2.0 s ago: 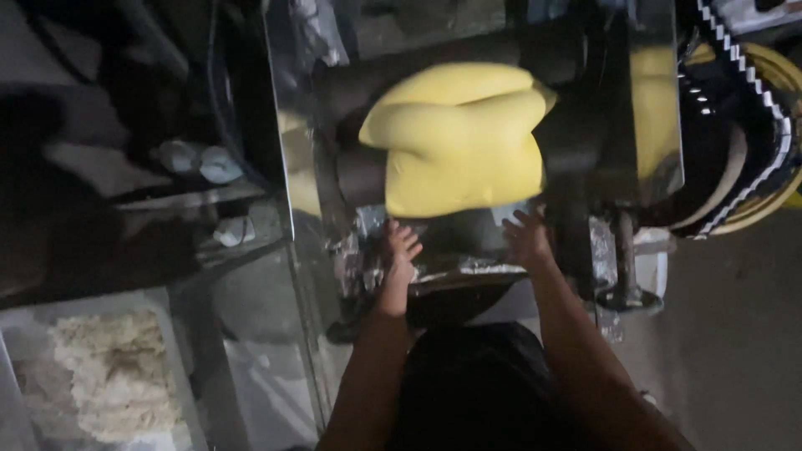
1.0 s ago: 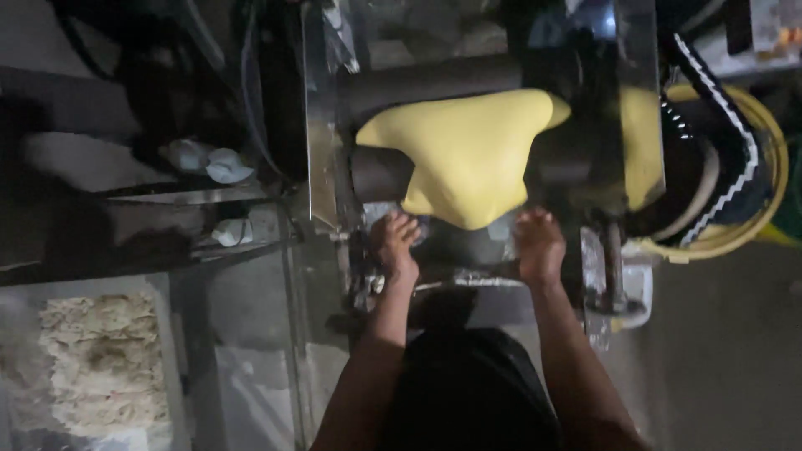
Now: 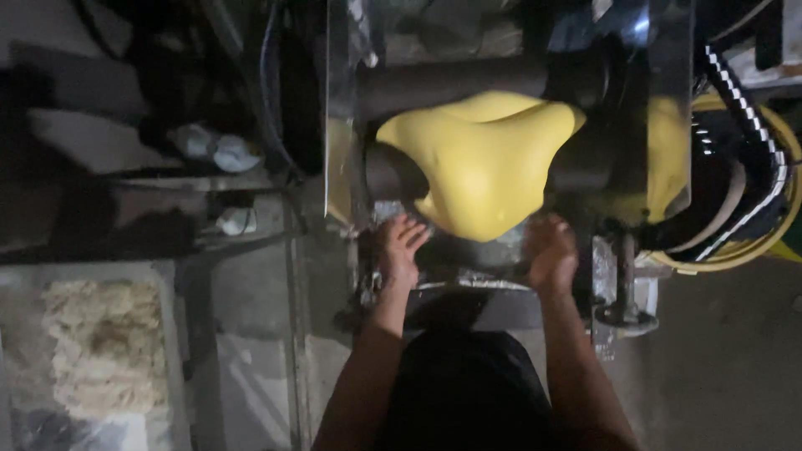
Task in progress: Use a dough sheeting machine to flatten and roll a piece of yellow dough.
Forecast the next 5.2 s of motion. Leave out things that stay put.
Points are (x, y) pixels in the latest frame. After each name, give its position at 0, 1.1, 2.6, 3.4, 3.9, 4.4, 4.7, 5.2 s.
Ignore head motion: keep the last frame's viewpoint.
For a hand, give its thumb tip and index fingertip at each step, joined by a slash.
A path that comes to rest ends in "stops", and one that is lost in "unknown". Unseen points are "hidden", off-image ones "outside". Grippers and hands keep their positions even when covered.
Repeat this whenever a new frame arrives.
left hand: (390, 220)/(402, 213) (396, 217)/(404, 211) (422, 204)/(435, 196) (407, 204)/(408, 198) (426, 193)/(446, 183) (407, 208)/(408, 200) (418, 194)/(431, 180) (402, 213)/(403, 208)
right hand: (568, 226)/(551, 215) (557, 218)/(542, 212) (528, 203)/(512, 182) (541, 199)/(529, 196) (548, 190)/(530, 175) (540, 194)/(528, 187) (538, 194)/(514, 176) (562, 211)/(548, 203)

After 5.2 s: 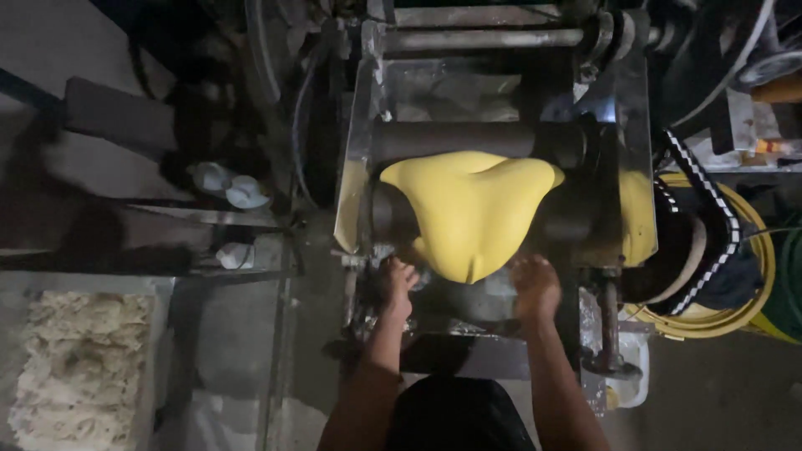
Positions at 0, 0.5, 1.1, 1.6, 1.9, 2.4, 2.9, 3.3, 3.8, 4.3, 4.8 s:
yellow dough: (472, 210) (466, 222) (468, 209) (470, 227) (483, 196) (476, 215) (477, 204) (472, 214) (478, 218) (479, 220) (487, 223)
left hand: (396, 255)/(397, 252) (423, 252)/(426, 245) (409, 252)/(410, 257) (416, 230)/(424, 220) (415, 225)/(428, 216) (410, 273)/(403, 269) (428, 230)/(441, 227) (409, 262)/(412, 258) (422, 245)/(432, 238) (417, 269)/(417, 268) (425, 255)/(438, 250)
right hand: (547, 263)/(535, 256) (502, 262)/(492, 239) (531, 263)/(518, 261) (509, 255)/(493, 245) (541, 244)/(526, 222) (526, 260)/(512, 240) (528, 242)/(513, 227) (536, 270)/(523, 263) (512, 252)/(501, 240) (543, 278)/(536, 277) (545, 265)/(524, 248)

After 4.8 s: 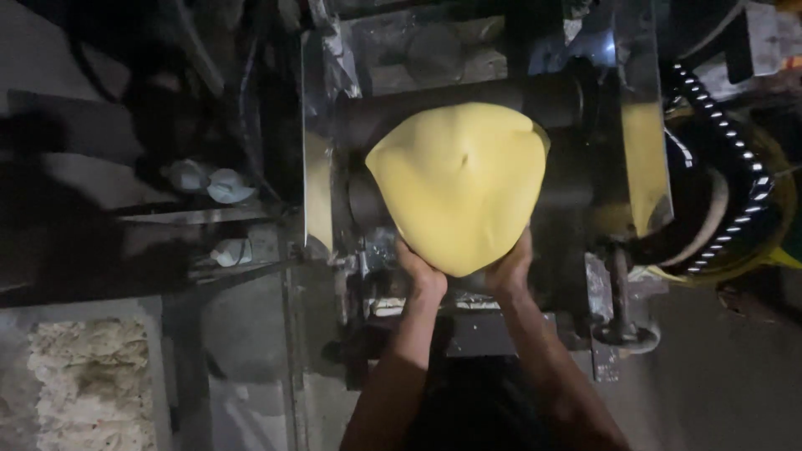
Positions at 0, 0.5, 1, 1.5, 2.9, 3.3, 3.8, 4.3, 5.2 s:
left hand: (400, 227)/(414, 219) (393, 251)/(396, 242) (397, 235)/(410, 225) (404, 246)/(409, 227) (392, 232)/(397, 232) (401, 209)/(414, 193) (402, 238)/(406, 236) (402, 220)/(412, 204) (403, 222)/(408, 209)
right hand: (523, 222)/(502, 207) (535, 244)/(523, 236) (506, 214)/(493, 197) (550, 242)/(537, 217) (525, 225)/(515, 220) (525, 200)/(503, 184) (536, 229)/(527, 224) (524, 204)/(504, 184) (511, 217)/(498, 197)

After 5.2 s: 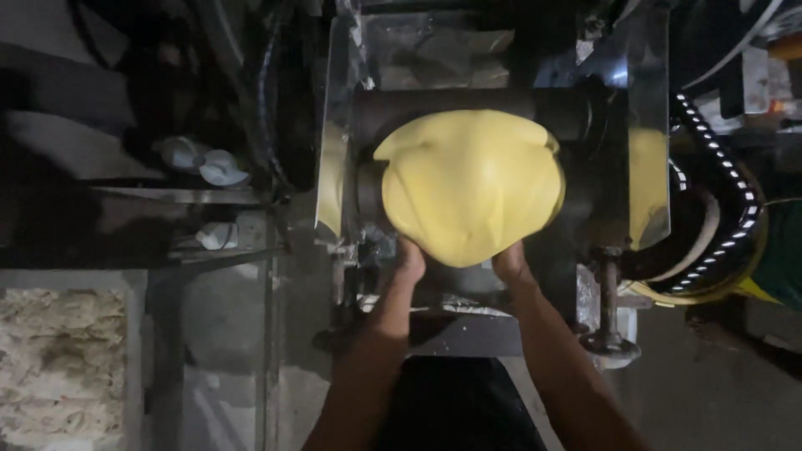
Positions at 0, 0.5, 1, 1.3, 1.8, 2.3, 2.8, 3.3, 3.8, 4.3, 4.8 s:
yellow dough: (470, 185) (476, 174) (476, 178) (483, 175) (479, 168) (479, 168) (479, 168) (479, 168) (465, 179) (471, 176) (473, 173)
left hand: (399, 219)/(405, 206) (394, 234)/(398, 228) (414, 224)/(406, 207) (419, 197)/(428, 187) (423, 262)/(427, 265) (429, 302)/(433, 301) (484, 302)/(484, 300) (427, 235)/(425, 238) (412, 213)/(418, 199) (388, 223)/(403, 215) (392, 239)/(399, 234)
right hand: (510, 223)/(497, 202) (554, 244)/(533, 231) (511, 221)/(504, 202) (546, 208)/(524, 190) (535, 251)/(528, 252) (493, 262)/(483, 264) (493, 272)/(479, 272) (544, 240)/(522, 239) (524, 214)/(506, 199) (524, 234)/(515, 236) (526, 232)/(514, 220)

